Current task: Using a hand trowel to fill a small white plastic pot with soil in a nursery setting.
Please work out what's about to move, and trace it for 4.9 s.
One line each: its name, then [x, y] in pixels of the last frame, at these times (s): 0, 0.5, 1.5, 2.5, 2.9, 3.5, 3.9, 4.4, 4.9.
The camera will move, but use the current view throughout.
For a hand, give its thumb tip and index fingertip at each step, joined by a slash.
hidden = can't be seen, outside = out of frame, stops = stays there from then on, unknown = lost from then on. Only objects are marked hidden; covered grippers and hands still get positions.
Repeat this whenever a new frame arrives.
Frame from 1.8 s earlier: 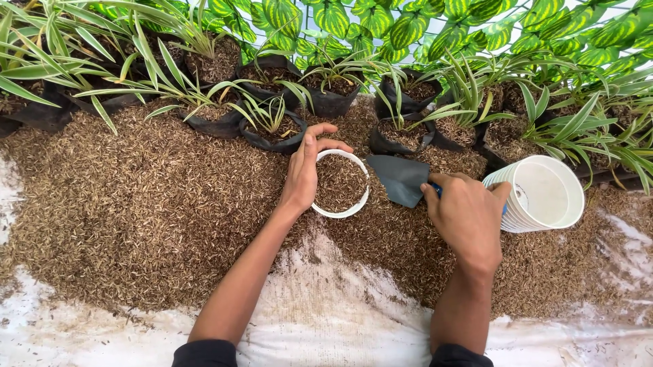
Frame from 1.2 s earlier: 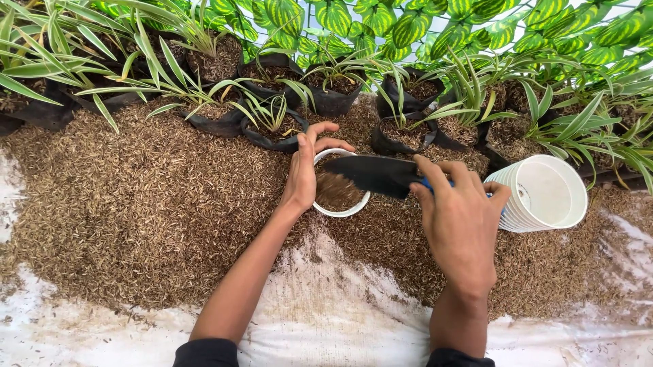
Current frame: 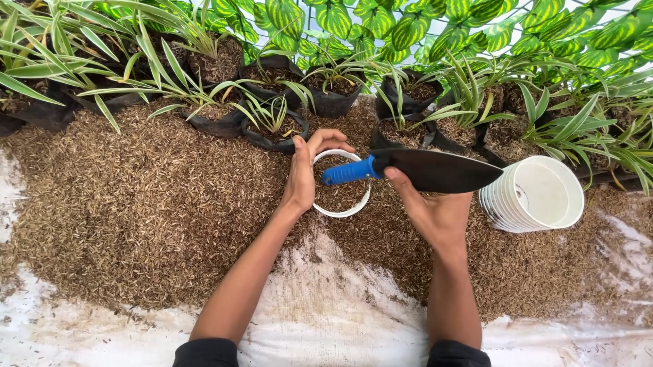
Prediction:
hand trowel with blue handle: [410, 169] [412, 171] [421, 174] [410, 185] [414, 194] [408, 183] [407, 187] [393, 180] [393, 183]
right hand: [401, 169]/[394, 159] [393, 172]/[395, 176] [406, 171]/[411, 178] [393, 181]/[393, 184] [392, 188]/[391, 192] [392, 176]/[391, 179] [385, 182]/[385, 182] [375, 177]/[378, 177] [375, 180]/[374, 178]

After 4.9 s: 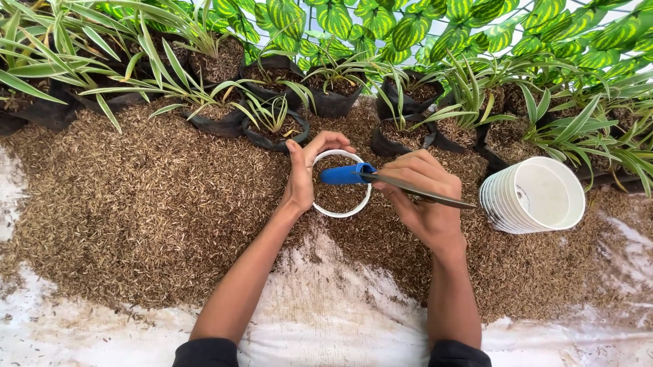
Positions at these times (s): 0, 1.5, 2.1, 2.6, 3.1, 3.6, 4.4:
hand trowel with blue handle: [393, 183] [395, 178] [415, 164] [418, 241] [452, 201] [398, 249] [447, 222]
right hand: [375, 180]/[374, 178] [381, 172]/[384, 175] [417, 179]/[410, 181] [431, 251]/[434, 241] [461, 213]/[476, 206] [400, 256]/[403, 244] [458, 244]/[482, 222]

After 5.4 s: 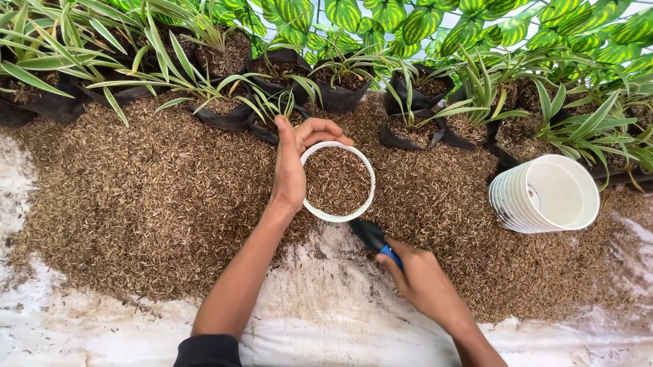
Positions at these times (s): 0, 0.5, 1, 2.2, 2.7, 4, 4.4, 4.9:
hand trowel with blue handle: [377, 243] [408, 199] [435, 169] [495, 187] [458, 173] [429, 160] [401, 147] [416, 162]
small white plastic pot with soil: [337, 181] [346, 192] [350, 186] [348, 186] [351, 188] [347, 191] [344, 189] [341, 190]
left hand: [277, 121]/[339, 133] [309, 127]/[356, 148] [333, 146]/[360, 150] [349, 231]/[360, 152] [356, 237]/[355, 151] [343, 236]/[362, 150] [336, 241]/[356, 146] [336, 236]/[351, 152]
right hand: [381, 257]/[381, 250] [426, 228]/[409, 218] [449, 198]/[460, 179] [524, 200]/[519, 175] [469, 180]/[478, 165] [440, 176]/[463, 156] [416, 168]/[419, 147] [432, 170]/[434, 154]

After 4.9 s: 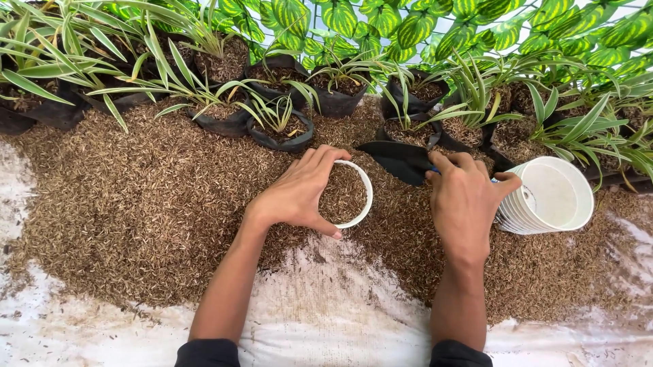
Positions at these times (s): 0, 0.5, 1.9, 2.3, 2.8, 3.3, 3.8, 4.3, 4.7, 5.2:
hand trowel with blue handle: [413, 165] [408, 165] [415, 163] [482, 154] [411, 175] [429, 178] [412, 184] [399, 194] [396, 197] [411, 201]
left hand: [335, 240]/[349, 156] [340, 243]/[349, 159] [333, 245]/[348, 141] [328, 245]/[354, 158] [329, 244]/[349, 154] [331, 247]/[354, 162] stops
right hand: [429, 173]/[431, 157] [416, 180]/[423, 162] [441, 177]/[450, 162] [437, 174]/[447, 165] [393, 171]/[393, 174] [410, 172]/[407, 178] [396, 179]/[394, 180] [390, 188]/[384, 185] [381, 195]/[377, 193] [392, 200]/[390, 199]

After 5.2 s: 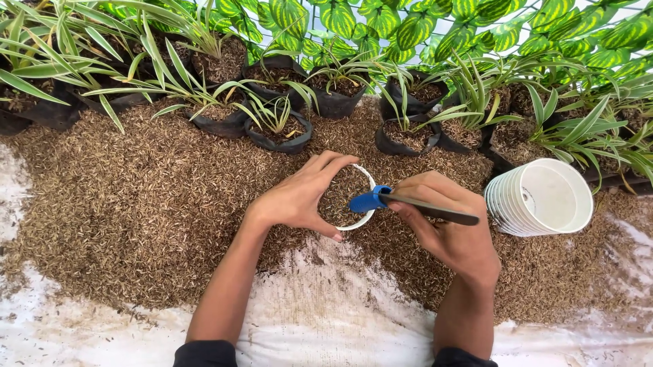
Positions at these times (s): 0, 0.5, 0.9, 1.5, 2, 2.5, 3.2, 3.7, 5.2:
hand trowel with blue handle: [410, 204] [410, 196] [413, 177] [418, 175] [406, 174] [411, 182] [417, 169] [406, 169] [449, 137]
left hand: [335, 247]/[355, 160] [330, 244]/[360, 162] [331, 243]/[362, 163] [330, 244]/[348, 161] [332, 248]/[350, 160] [330, 249]/[350, 156] [332, 246]/[349, 149] [321, 244]/[351, 155] [322, 252]/[352, 152]
right hand: [391, 203]/[389, 201] [396, 191]/[396, 185] [431, 206]/[435, 184] [441, 192]/[438, 176] [422, 184]/[420, 170] [428, 192]/[428, 183] [426, 189]/[442, 172] [421, 175]/[421, 163] [453, 160]/[459, 145]

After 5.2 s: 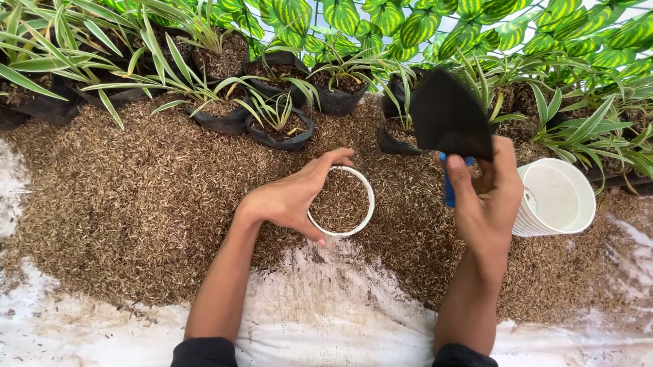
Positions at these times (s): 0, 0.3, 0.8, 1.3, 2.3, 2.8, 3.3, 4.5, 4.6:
hand trowel with blue handle: [453, 135] [427, 174] [392, 193] [406, 202] [415, 200] [380, 205] [403, 155] [370, 159] [369, 157]
left hand: [324, 249]/[354, 149] [319, 245]/[348, 149] [322, 246]/[350, 151] [324, 246]/[350, 155] [326, 248]/[355, 163] [323, 247]/[353, 161] [324, 247]/[351, 162] stops
right hand: [457, 158]/[464, 143] [404, 177]/[407, 165] [376, 192]/[373, 189] [392, 200]/[386, 200] [395, 194]/[390, 196] [361, 206]/[365, 198] [415, 179]/[432, 159] [382, 194]/[373, 175] [375, 181]/[368, 160]

